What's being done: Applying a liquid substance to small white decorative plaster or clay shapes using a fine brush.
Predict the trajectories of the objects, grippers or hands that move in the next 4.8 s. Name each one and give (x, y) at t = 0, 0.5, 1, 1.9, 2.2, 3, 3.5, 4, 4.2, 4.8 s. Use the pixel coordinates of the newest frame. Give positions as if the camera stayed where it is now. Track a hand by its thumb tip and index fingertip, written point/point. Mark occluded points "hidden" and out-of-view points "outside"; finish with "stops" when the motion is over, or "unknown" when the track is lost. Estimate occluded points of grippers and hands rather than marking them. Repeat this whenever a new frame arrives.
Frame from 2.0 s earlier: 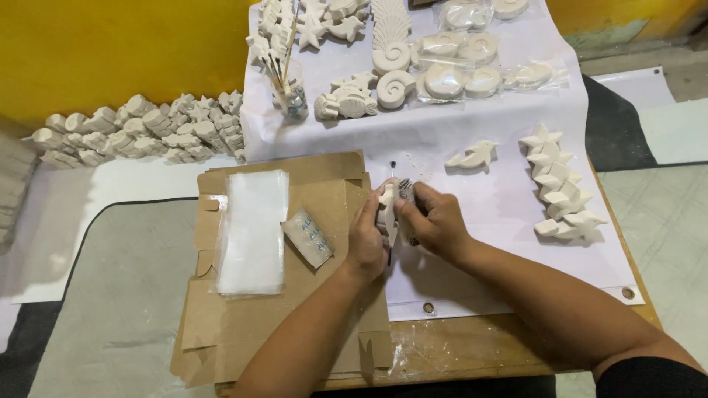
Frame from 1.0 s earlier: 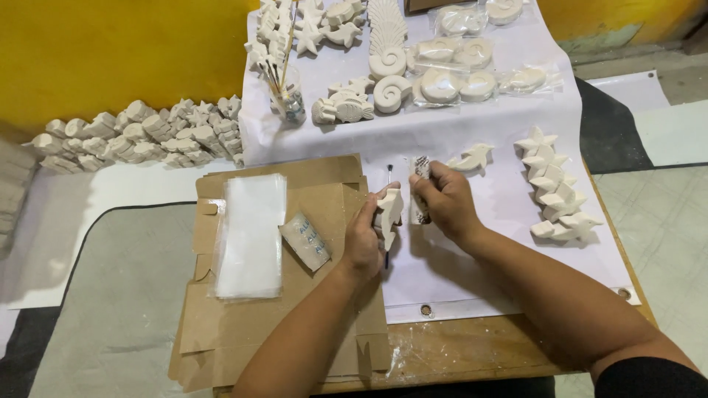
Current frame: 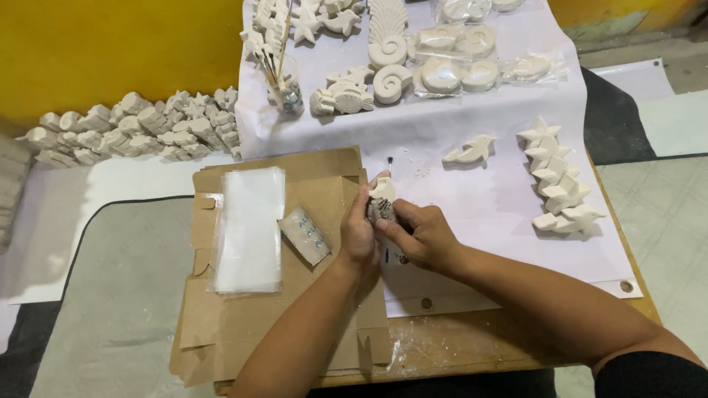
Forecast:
white plaster dolphin: (383, 195) (359, 197) (346, 188) (353, 179) (351, 174) (363, 181) (365, 182) (366, 181) (365, 179) (360, 175)
folded sandpaper strip: (386, 224) (418, 185) (406, 176) (414, 182) stops
blue fine paintbrush: (388, 212) (388, 212) (388, 212) (416, 176) (429, 180) (437, 189) (436, 189) (438, 197) (436, 203) (442, 192)
left hand: (362, 186)/(387, 171) (337, 183)/(366, 167) (317, 176)/(349, 166) (342, 174)/(335, 161) (349, 173)/(328, 162) (372, 181)/(349, 158) (374, 180)/(354, 160) (376, 181)/(355, 159) (377, 183)/(353, 159) (363, 179)/(342, 156)
right hand: (381, 221)/(398, 232) (414, 175)/(422, 186) (394, 198)/(407, 194) (425, 177)/(408, 171) (428, 174)/(424, 181) (435, 175)/(416, 180) (433, 175)/(415, 181) (428, 179)/(412, 190) (425, 186)/(409, 200) (439, 175)/(422, 184)

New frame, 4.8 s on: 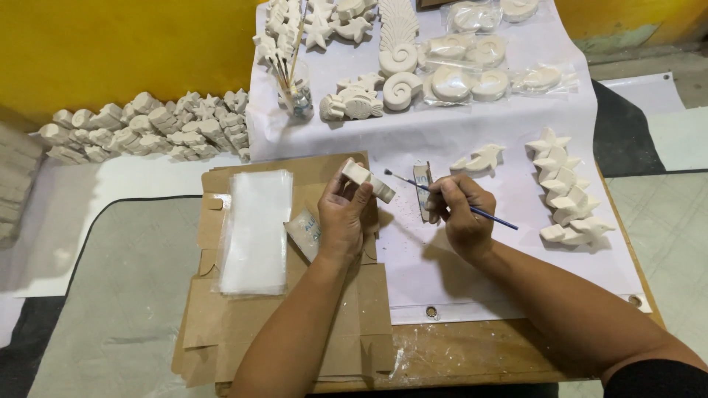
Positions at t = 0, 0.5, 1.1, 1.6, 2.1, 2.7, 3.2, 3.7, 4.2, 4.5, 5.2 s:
blue fine paintbrush: (451, 200) (443, 220) (442, 216) (441, 214) (442, 211) (449, 211) (448, 209) (449, 211) (452, 205) (455, 205) (448, 210)
left hand: (371, 185)/(351, 161) (368, 183)/(350, 161) (362, 181)/(345, 161) (353, 179)/(341, 163) (351, 178)/(337, 162) (349, 177)/(337, 160) (379, 189)/(359, 159) (387, 195)/(361, 161) (392, 199)/(366, 163) (396, 202)/(373, 166) (394, 202)/(373, 167)
right hand: (448, 184)/(430, 191) (429, 201)/(416, 215) (437, 196)/(421, 209) (435, 194)/(421, 206) (439, 190)/(424, 204) (445, 190)/(427, 205) (448, 189)/(429, 201) (453, 188)/(434, 201) (457, 184)/(437, 201) (460, 184)/(438, 203) (450, 187)/(433, 208)

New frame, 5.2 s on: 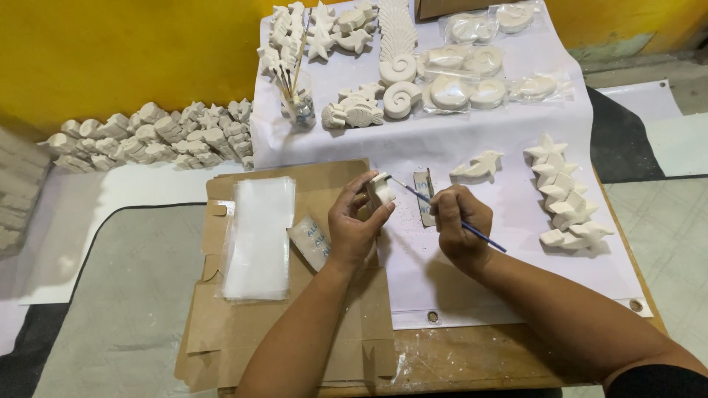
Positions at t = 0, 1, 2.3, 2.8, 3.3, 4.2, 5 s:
white plaster dolphin: (381, 189) (376, 187) (380, 187) (380, 188) (376, 190) (372, 191) (361, 185)
blue fine paintbrush: (447, 213) (450, 213) (454, 211) (463, 200) (459, 195) (446, 202) (445, 212)
left hand: (395, 206)/(374, 173) (389, 202)/(368, 172) (391, 206)/(370, 170) (391, 207)/(367, 170) (379, 198)/(363, 168) (368, 186)/(358, 171) (353, 182)/(343, 169)
right hand: (448, 192)/(432, 212) (455, 190)/(435, 209) (459, 185)/(439, 213) (481, 179)/(451, 200) (478, 179)/(443, 190) (434, 196)/(422, 193) (427, 201)/(419, 208)

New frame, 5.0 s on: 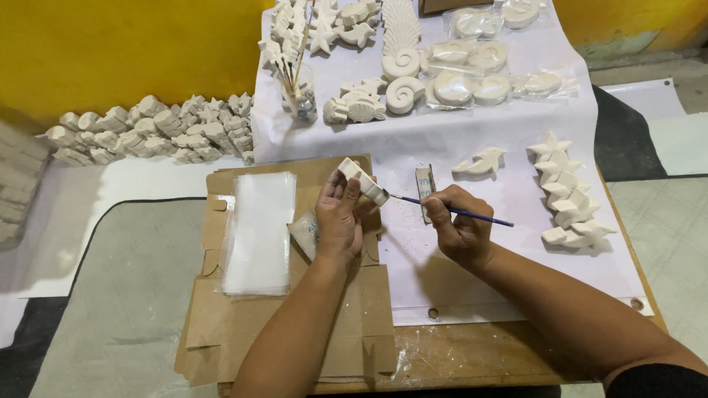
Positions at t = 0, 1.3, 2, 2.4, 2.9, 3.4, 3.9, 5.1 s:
white plaster dolphin: (363, 181) (371, 195) (375, 199) (373, 200) (377, 208) (389, 216) (399, 187) (373, 198)
blue fine paintbrush: (448, 209) (441, 233) (432, 248) (439, 234) (432, 213) (422, 204) (435, 195) (441, 216)
left hand: (355, 178)/(345, 165) (360, 183)/(382, 178) (366, 186)/(389, 184) (366, 186)/(389, 185) (377, 192)/(403, 197) (386, 190)/(409, 205) (386, 194)/(400, 175) (364, 180)/(371, 196)
right hand: (431, 198)/(422, 205) (426, 231)/(416, 230) (412, 246)/(405, 242) (424, 233)/(417, 228) (420, 214)/(411, 210) (395, 230)/(403, 197) (407, 201)/(418, 181) (426, 209)/(410, 212)

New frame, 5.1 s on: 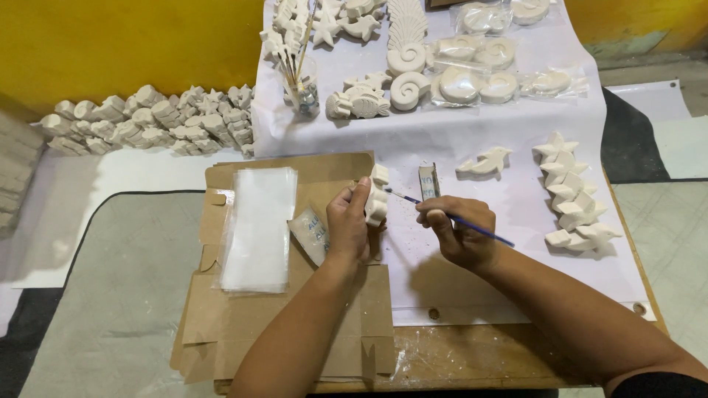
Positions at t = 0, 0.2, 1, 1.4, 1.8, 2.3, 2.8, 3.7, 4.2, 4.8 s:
white plaster dolphin: (377, 196) (378, 197) (376, 199) (378, 198) (378, 194) (383, 196) (384, 196) (386, 208) (389, 208) (378, 195)
blue fine paintbrush: (448, 217) (437, 215) (440, 227) (452, 230) (450, 236) (460, 232) (470, 219) (474, 239) (462, 242) (464, 239)
left hand: (368, 178)/(375, 194) (371, 178)/(374, 195) (368, 177)/(371, 196) (370, 177)/(372, 193) (370, 176)/(373, 191) (374, 178)/(379, 192) (369, 177)/(383, 181) (375, 186)/(388, 191) (377, 187)/(389, 193) (362, 178)/(384, 179)
right hand: (432, 210)/(416, 212) (421, 210)/(408, 212) (420, 223)/(411, 223) (437, 225)/(422, 222) (433, 234)/(414, 224) (444, 225)/(422, 222) (457, 210)/(435, 220) (462, 233)/(434, 246) (448, 236)/(426, 244) (448, 233)/(425, 236)

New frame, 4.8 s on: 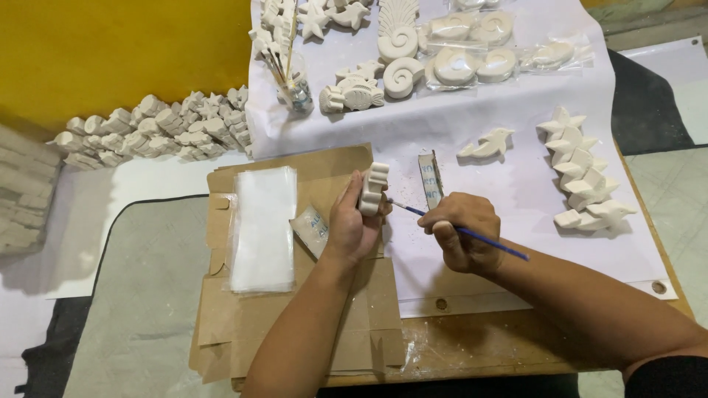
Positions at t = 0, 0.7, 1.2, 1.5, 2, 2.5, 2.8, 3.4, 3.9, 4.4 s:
white plaster dolphin: (374, 189) (375, 185) (376, 187) (377, 185) (374, 185) (371, 183) (370, 184) (367, 182) (360, 180) (360, 179)
blue fine paintbrush: (457, 229) (439, 231) (444, 225) (446, 231) (439, 239) (444, 232) (440, 225) (437, 241) (447, 228) (443, 232)
right hand: (440, 224)/(418, 229) (422, 229)/(401, 226) (428, 222)/(407, 224) (431, 227)/(414, 236) (418, 237)/(403, 239) (425, 231)/(406, 232) (426, 222)/(403, 217) (420, 239)/(397, 238) (429, 224)/(406, 225) (427, 228)/(406, 228)

